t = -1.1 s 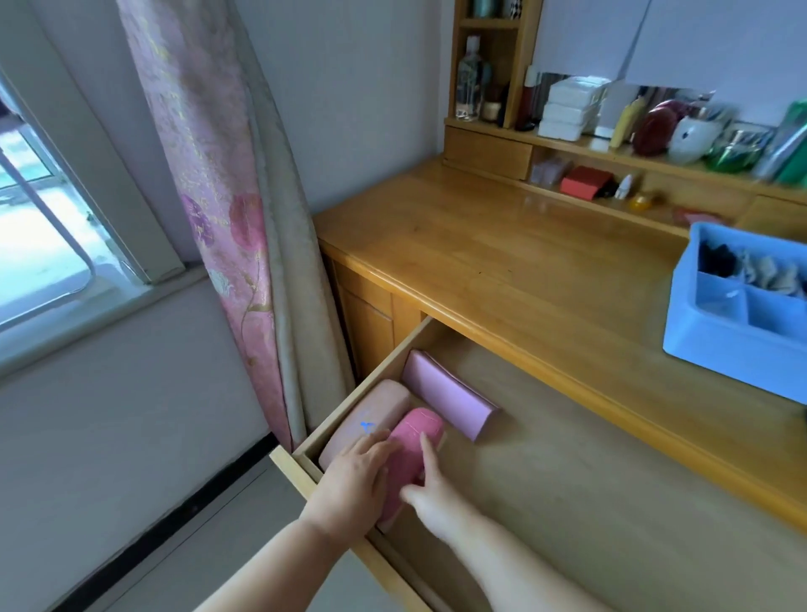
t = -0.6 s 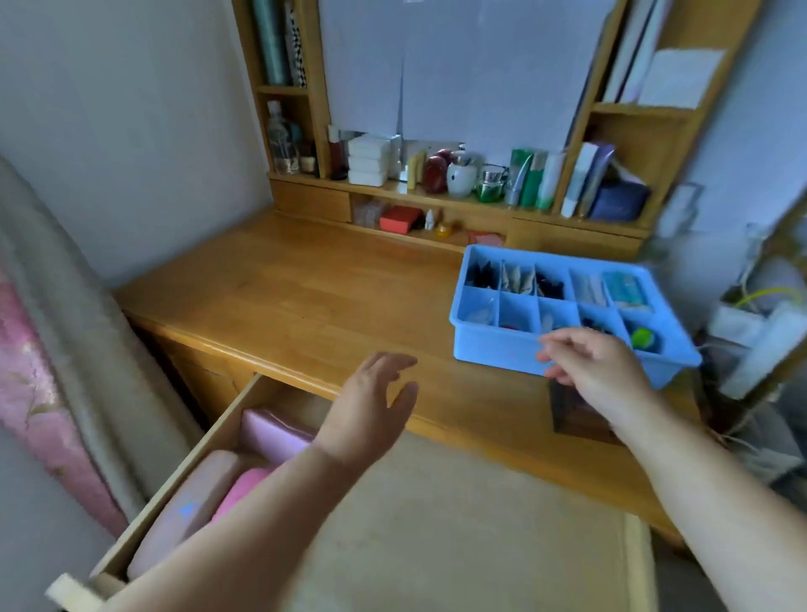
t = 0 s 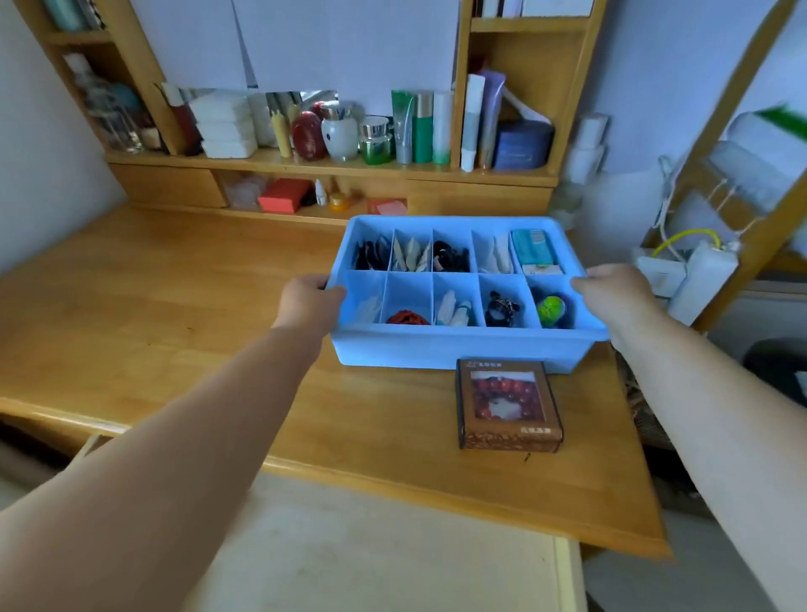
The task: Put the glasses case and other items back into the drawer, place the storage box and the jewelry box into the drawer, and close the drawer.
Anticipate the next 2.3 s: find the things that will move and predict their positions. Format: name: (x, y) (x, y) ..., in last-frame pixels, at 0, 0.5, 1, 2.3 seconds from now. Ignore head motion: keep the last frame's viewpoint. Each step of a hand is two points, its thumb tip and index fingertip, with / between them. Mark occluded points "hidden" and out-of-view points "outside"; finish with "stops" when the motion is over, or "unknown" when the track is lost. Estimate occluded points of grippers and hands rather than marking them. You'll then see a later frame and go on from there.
blue compartment storage box: (456, 293) (416, 327) outside outside
brown jewelry box: (507, 404) (507, 404) (507, 404) (496, 419)
left hand: (335, 291)/(346, 293) (108, 364)/(134, 372) outside (455, 423)/(475, 435)
right hand: (577, 282)/(569, 287) (651, 370)/(655, 369) outside (532, 423)/(514, 415)

